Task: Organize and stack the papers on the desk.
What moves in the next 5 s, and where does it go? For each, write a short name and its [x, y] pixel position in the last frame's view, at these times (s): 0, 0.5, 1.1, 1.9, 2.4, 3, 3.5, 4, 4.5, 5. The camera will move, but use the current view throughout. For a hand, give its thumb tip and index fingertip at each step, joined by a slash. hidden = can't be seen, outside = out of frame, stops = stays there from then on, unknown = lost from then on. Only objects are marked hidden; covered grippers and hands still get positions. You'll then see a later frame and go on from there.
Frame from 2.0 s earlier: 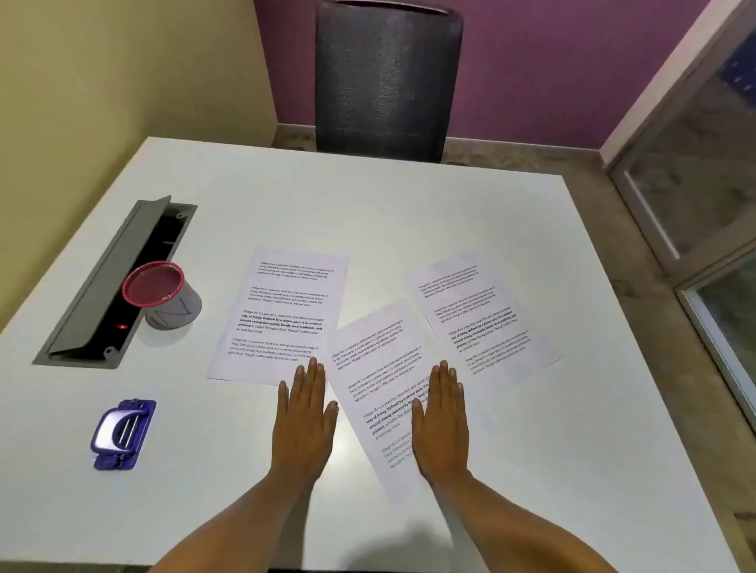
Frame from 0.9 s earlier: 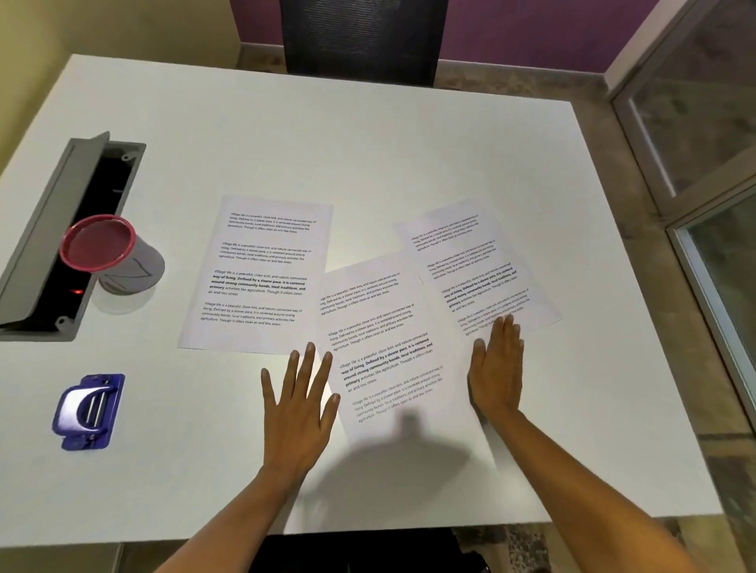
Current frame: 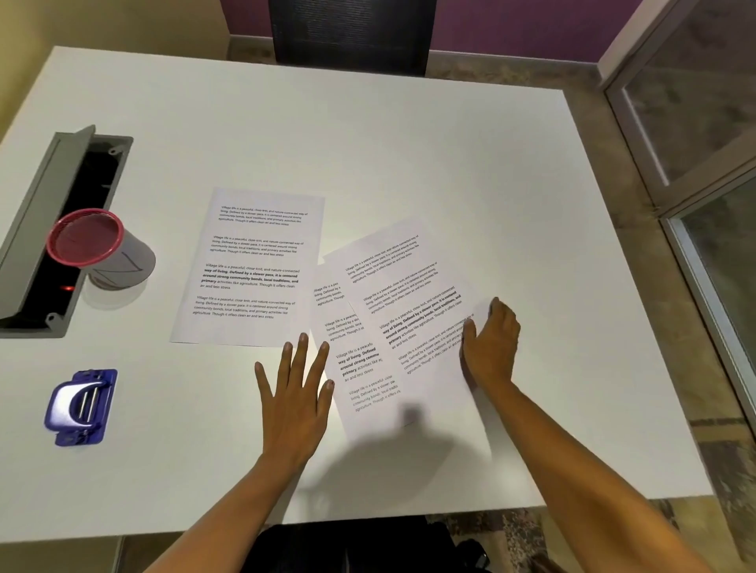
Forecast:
printed paper sheet: [409, 304] [379, 338] [389, 338] [276, 273] [269, 264] [278, 264] [299, 289] [320, 282] [358, 297] [381, 262]
left hand: [324, 382]/[319, 346] [325, 384]/[317, 346] [316, 372]/[304, 339] [185, 294]/[181, 293] [225, 310]/[201, 306] [247, 326]/[222, 311] [276, 354]/[249, 340] [262, 302]/[249, 288] [287, 277]/[267, 262] [301, 284]/[292, 279]
right hand: [471, 322]/[500, 302] [412, 371]/[457, 344] [460, 361]/[460, 354] [327, 301]/[331, 295] [316, 320]/[318, 313] [309, 306]/[337, 301] [362, 316]/[354, 310] [397, 324]/[387, 311] [429, 298]/[431, 288] [453, 306]/[458, 293]

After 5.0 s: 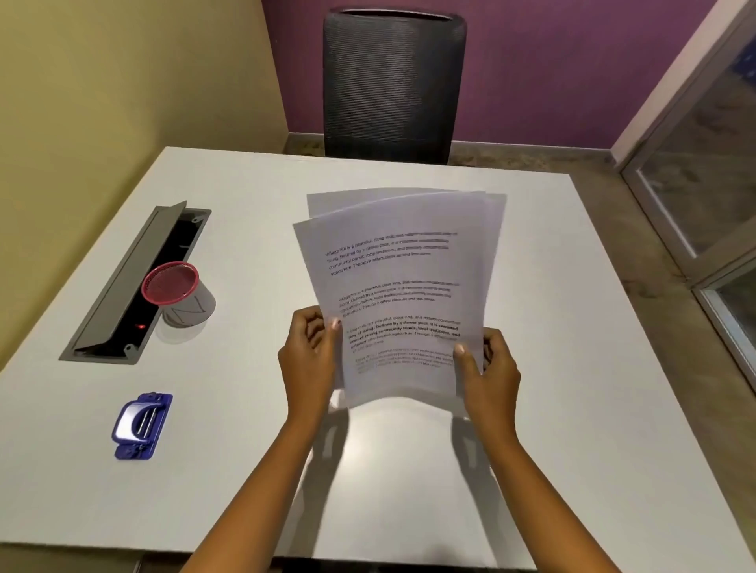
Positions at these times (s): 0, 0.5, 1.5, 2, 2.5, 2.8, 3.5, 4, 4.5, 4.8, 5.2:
printed paper sheet: [399, 305] [420, 346] [418, 359] [415, 357] [367, 311] [389, 313] [401, 341] [400, 359] [401, 356] [401, 352] [372, 334]
left hand: [335, 321]/[328, 317] [355, 334]/[351, 332] [359, 358]/[356, 342] [352, 353]/[357, 351] [314, 340]/[303, 322] [293, 337]/[287, 313] [304, 341]/[307, 341] [309, 358]/[313, 347] [305, 356]/[309, 344] [309, 360]/[316, 355] [284, 352]/[288, 343]
right hand: [461, 347]/[465, 336] [476, 352]/[479, 346] [475, 368]/[475, 362] [477, 369]/[477, 363] [460, 375]/[462, 356] [486, 351]/[482, 328] [493, 359]/[489, 350] [485, 371]/[484, 357] [486, 373]/[486, 359] [482, 376]/[479, 367] [440, 376]/[461, 369]

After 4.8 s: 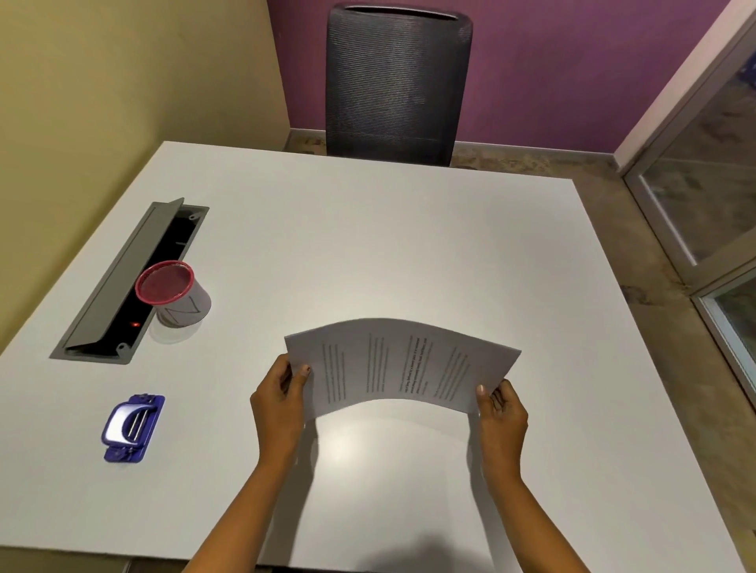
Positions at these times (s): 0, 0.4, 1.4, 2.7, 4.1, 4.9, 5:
printed paper sheet: [398, 360] [369, 341] [399, 305] [401, 344] [368, 362] [378, 375] [378, 380]
left hand: [304, 366]/[311, 362] [279, 357]/[283, 348] [332, 311]/[332, 302] [341, 345]/[344, 333] [267, 339]/[282, 338] [286, 368]/[284, 360] [284, 365]/[282, 358]
right hand: [480, 387]/[477, 378] [437, 386]/[458, 378] [439, 329]/[446, 319] [449, 355]/[454, 337] [467, 362]/[463, 347] [470, 368]/[471, 358] [472, 365]/[474, 355]

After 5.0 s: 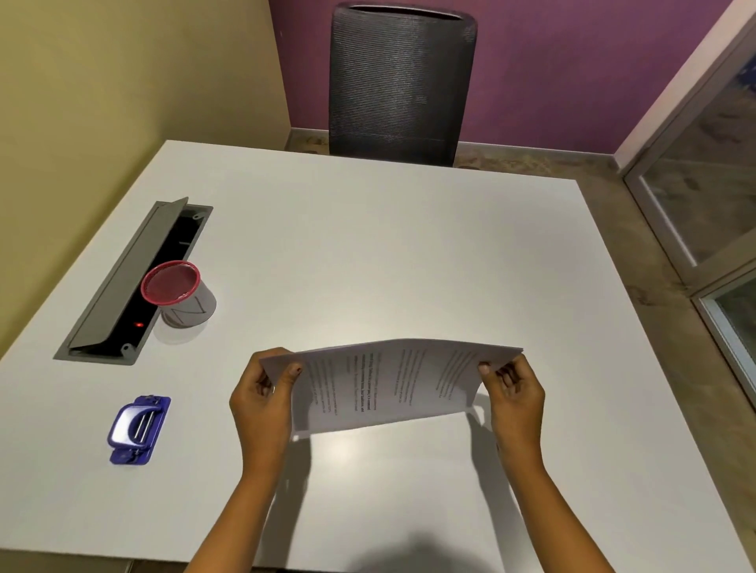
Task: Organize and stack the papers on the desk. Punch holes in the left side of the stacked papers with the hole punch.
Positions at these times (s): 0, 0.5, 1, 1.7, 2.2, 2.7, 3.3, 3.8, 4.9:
printed paper sheet: [390, 382] [391, 359] [390, 365] [383, 343] [392, 364] [392, 384] stops
blue hole punch: [138, 429] [138, 429] [138, 429] [138, 429] [138, 429] [144, 416] [144, 425] [287, 392] [308, 382]
left hand: [295, 366]/[293, 360] [302, 360]/[301, 351] [299, 366]/[303, 360] [314, 387]/[313, 381] [295, 410]/[288, 395] [142, 417]/[130, 400] [133, 412]/[130, 415] [283, 379]/[284, 381] [296, 374]/[296, 377]
right hand: [483, 366]/[486, 357] [476, 361]/[480, 350] [478, 371]/[482, 358] [421, 384]/[423, 368] [432, 386]/[431, 366] [435, 398]/[432, 383] [437, 400]/[438, 389] [438, 402]/[439, 389] [433, 403]/[433, 387]

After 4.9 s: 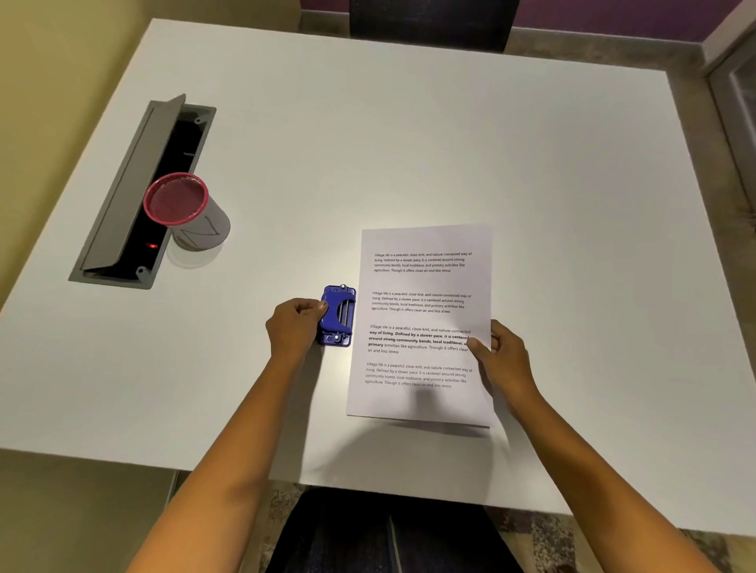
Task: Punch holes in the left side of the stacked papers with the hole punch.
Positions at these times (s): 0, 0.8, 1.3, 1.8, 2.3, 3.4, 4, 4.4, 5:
printed paper sheet: [423, 319] [412, 317] [404, 315] [404, 313] [404, 315] [404, 320] stops
right hand: [470, 340]/[470, 322] [459, 334]/[459, 318] [452, 330]/[452, 315] stops

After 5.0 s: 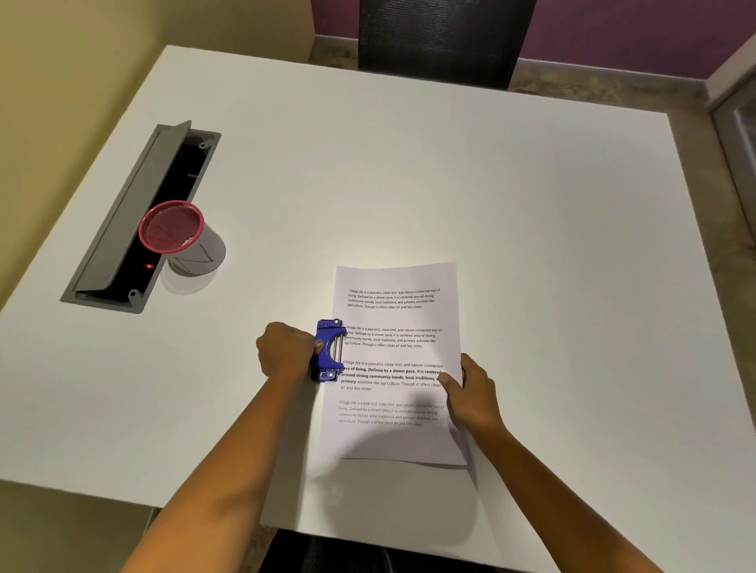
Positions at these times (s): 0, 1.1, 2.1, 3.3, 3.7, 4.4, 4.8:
printed paper sheet: [393, 358] [397, 362] [423, 372] [449, 344] [451, 334] [445, 345] [454, 330]
blue hole punch: [328, 350] [334, 360] [323, 357] [307, 469] stops
left hand: [307, 348]/[304, 352] [310, 342]/[315, 350] [301, 335]/[302, 342] [374, 351]/[366, 362] [347, 328]/[348, 375] [364, 289]/[363, 301] [338, 296]/[351, 301]
right hand: [443, 373]/[446, 358] [444, 380]/[446, 362] [469, 395]/[474, 382] [502, 378]/[505, 349] [506, 372]/[510, 342] [506, 375]/[508, 345] [513, 366]/[517, 335]

